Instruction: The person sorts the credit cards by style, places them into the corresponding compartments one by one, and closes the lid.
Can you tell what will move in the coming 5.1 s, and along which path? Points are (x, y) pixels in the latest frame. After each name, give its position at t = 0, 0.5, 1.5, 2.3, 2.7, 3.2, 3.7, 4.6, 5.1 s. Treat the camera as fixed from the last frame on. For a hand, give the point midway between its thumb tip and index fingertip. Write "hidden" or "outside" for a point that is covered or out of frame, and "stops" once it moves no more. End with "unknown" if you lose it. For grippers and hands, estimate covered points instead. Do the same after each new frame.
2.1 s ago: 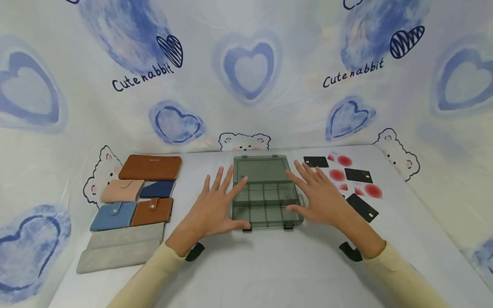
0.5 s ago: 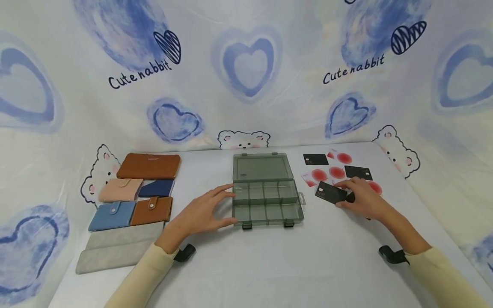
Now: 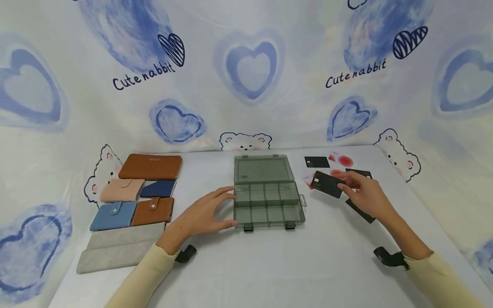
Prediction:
black credit card: (327, 184) (280, 184) (249, 196) stops
right hand: (337, 185) (287, 181) (253, 194) (261, 193) (290, 175) (314, 174) (320, 180) (324, 183) (322, 176)

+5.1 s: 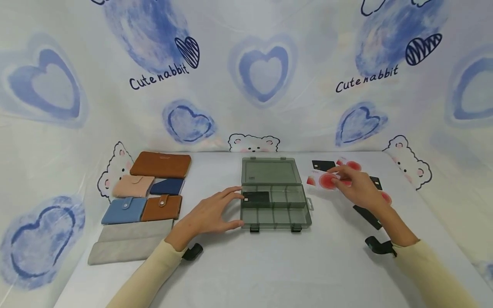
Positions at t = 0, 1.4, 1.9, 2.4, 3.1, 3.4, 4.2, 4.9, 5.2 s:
red and white credit card: (323, 181) (256, 217) stops
right hand: (330, 179) (262, 217) (262, 218) (264, 217) (327, 169) (351, 163) (358, 166) stops

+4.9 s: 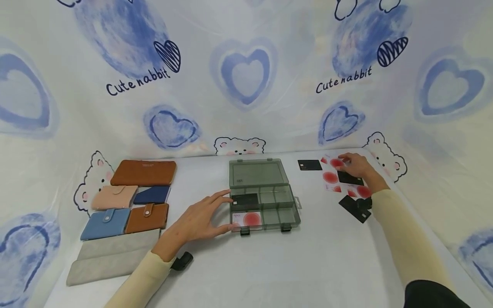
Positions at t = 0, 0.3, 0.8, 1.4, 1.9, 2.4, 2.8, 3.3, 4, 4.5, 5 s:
red and white credit card: (334, 163) (334, 161) (332, 162) (296, 174) (261, 210) (248, 219) stops
right hand: (340, 163) (341, 163) (340, 158) (304, 170) (265, 206) (253, 217) (252, 219) (256, 217) (317, 177) (347, 175) (355, 177)

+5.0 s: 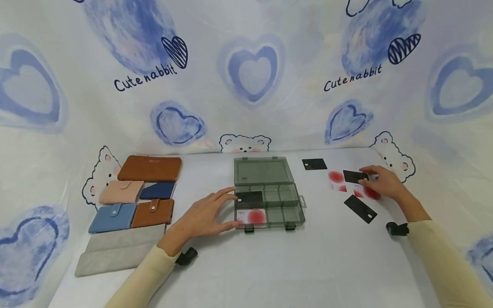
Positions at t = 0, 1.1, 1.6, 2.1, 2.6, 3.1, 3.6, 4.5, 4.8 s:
black credit card: (356, 177) (359, 176) (359, 174) (321, 170) (279, 183) (258, 193) (250, 196) stops
right hand: (361, 177) (364, 178) (366, 172) (328, 168) (284, 180) (261, 189) (255, 194) (265, 189) (288, 167)

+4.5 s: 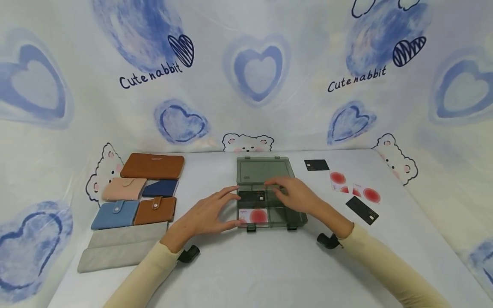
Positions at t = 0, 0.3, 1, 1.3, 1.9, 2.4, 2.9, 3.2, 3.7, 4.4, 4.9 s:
black credit card: (317, 165) (317, 165) (316, 165) (316, 165) (319, 164) (316, 164) (294, 172) (278, 186) (263, 194) (253, 195) (252, 196)
right hand: (267, 189) (292, 167) (322, 162) (322, 164) (324, 166) (324, 161) (303, 170) (285, 183) (269, 191) (259, 195) (263, 199)

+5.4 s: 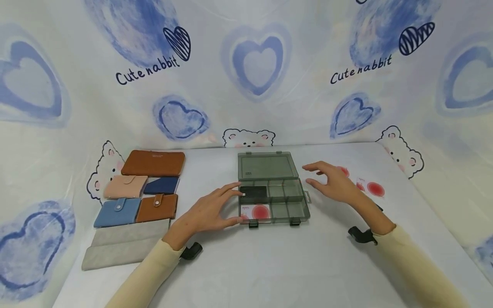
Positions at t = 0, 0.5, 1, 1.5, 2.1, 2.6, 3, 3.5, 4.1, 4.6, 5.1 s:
red and white credit card: (371, 188) (371, 188) (371, 187) (372, 187) (346, 177) (287, 196) (266, 209) (254, 212) stops
right hand: (305, 176) (355, 182) (376, 190) (379, 191) (356, 174) (293, 194) (270, 205) (260, 213) (272, 200) (321, 169) (340, 171)

